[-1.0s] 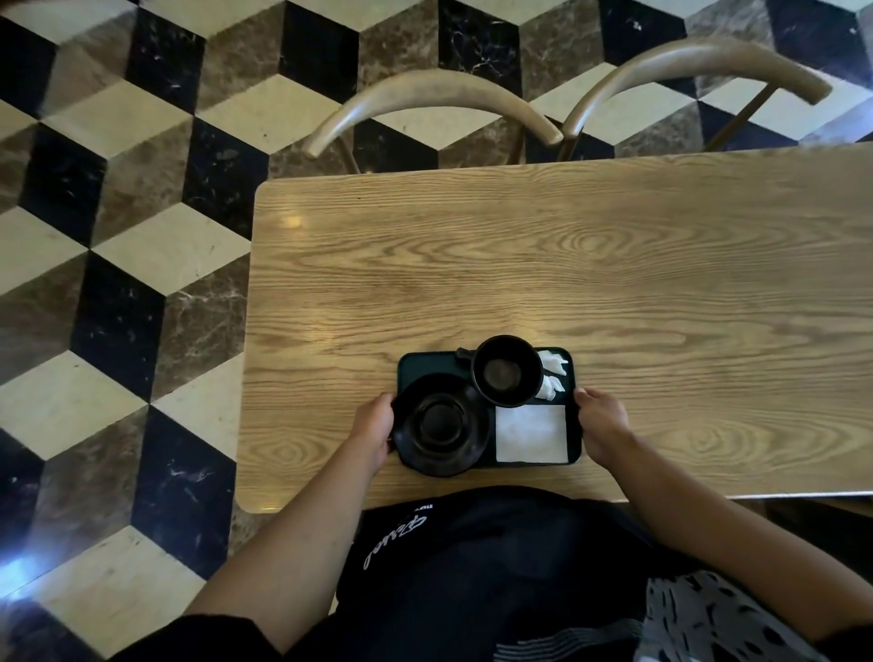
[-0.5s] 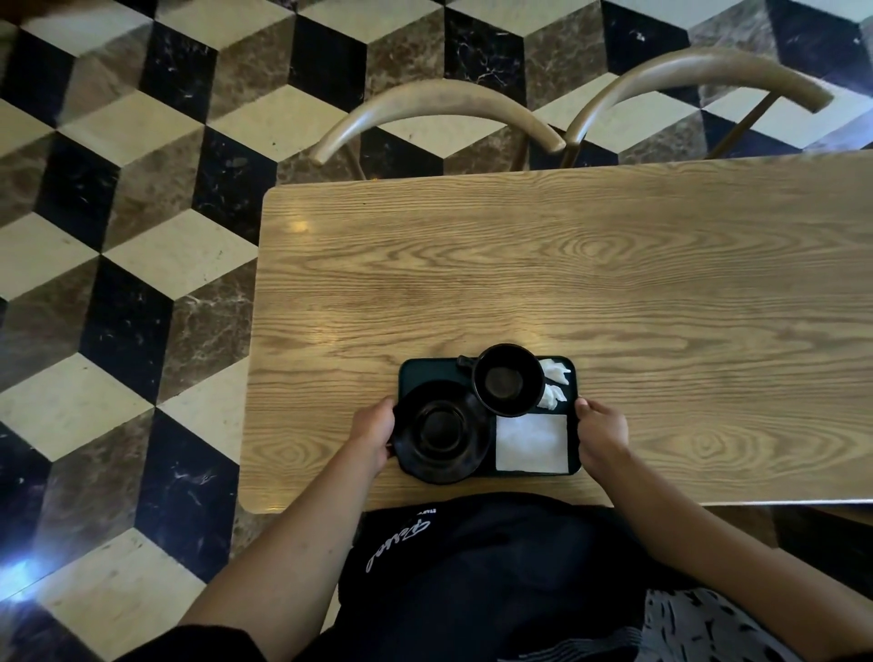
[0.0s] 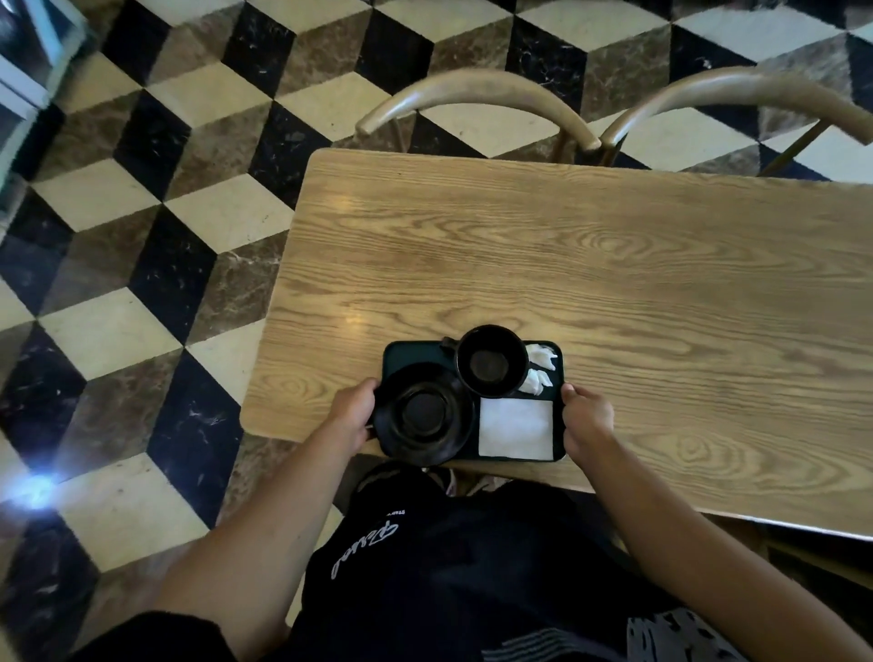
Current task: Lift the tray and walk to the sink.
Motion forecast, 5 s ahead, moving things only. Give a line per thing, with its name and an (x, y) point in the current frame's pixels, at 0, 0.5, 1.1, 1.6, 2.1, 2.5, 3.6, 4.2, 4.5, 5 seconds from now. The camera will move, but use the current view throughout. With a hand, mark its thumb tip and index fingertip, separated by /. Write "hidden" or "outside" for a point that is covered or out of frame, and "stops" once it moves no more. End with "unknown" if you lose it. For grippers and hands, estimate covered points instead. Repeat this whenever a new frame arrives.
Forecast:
dark green tray with black cup, saucer and napkins: (471, 401) (433, 439) (294, 503) (170, 501) (93, 410) (55, 330) (100, 120) (159, 12) outside outside
left hand: (381, 385)/(388, 389) (337, 440)/(349, 444) (187, 526)/(207, 528) (69, 548)/(83, 549) (2, 456)/(14, 454) outside (42, 117)/(56, 126) (96, 6)/(105, 12) outside outside
right hand: (565, 390)/(551, 389) (523, 412)/(508, 414) (374, 459)/(369, 455) (244, 443)/(243, 442) (158, 355)/(154, 355) (123, 281)/(95, 280) (164, 110)/(146, 93) (216, 1)/(225, 10) outside outside

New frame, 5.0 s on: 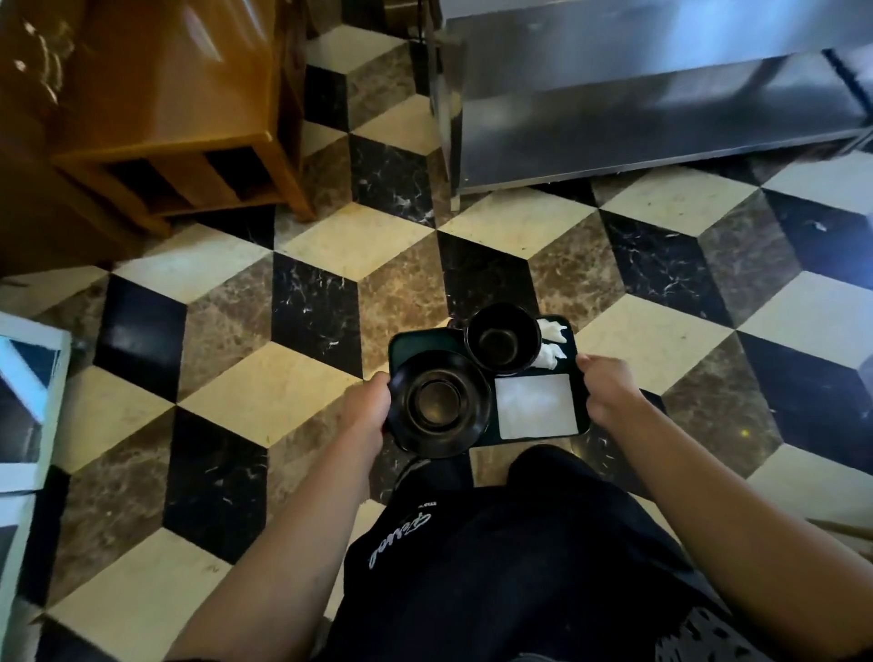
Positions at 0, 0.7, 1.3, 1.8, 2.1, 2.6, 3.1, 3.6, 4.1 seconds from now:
dark green tray with black cup, saucer and napkins: (486, 384) (532, 220) (544, 130) (545, 53) (547, 21) outside outside outside outside
left hand: (387, 376)/(395, 390) (450, 212)/(457, 223) (471, 115)/(474, 130) (473, 43)/(480, 56) (477, 16)/(485, 24) outside outside outside outside
right hand: (573, 364)/(561, 365) (607, 196)/(598, 197) (614, 113)/(607, 108) (611, 40)/(603, 44) (605, 2)/(597, 6) outside outside outside outside

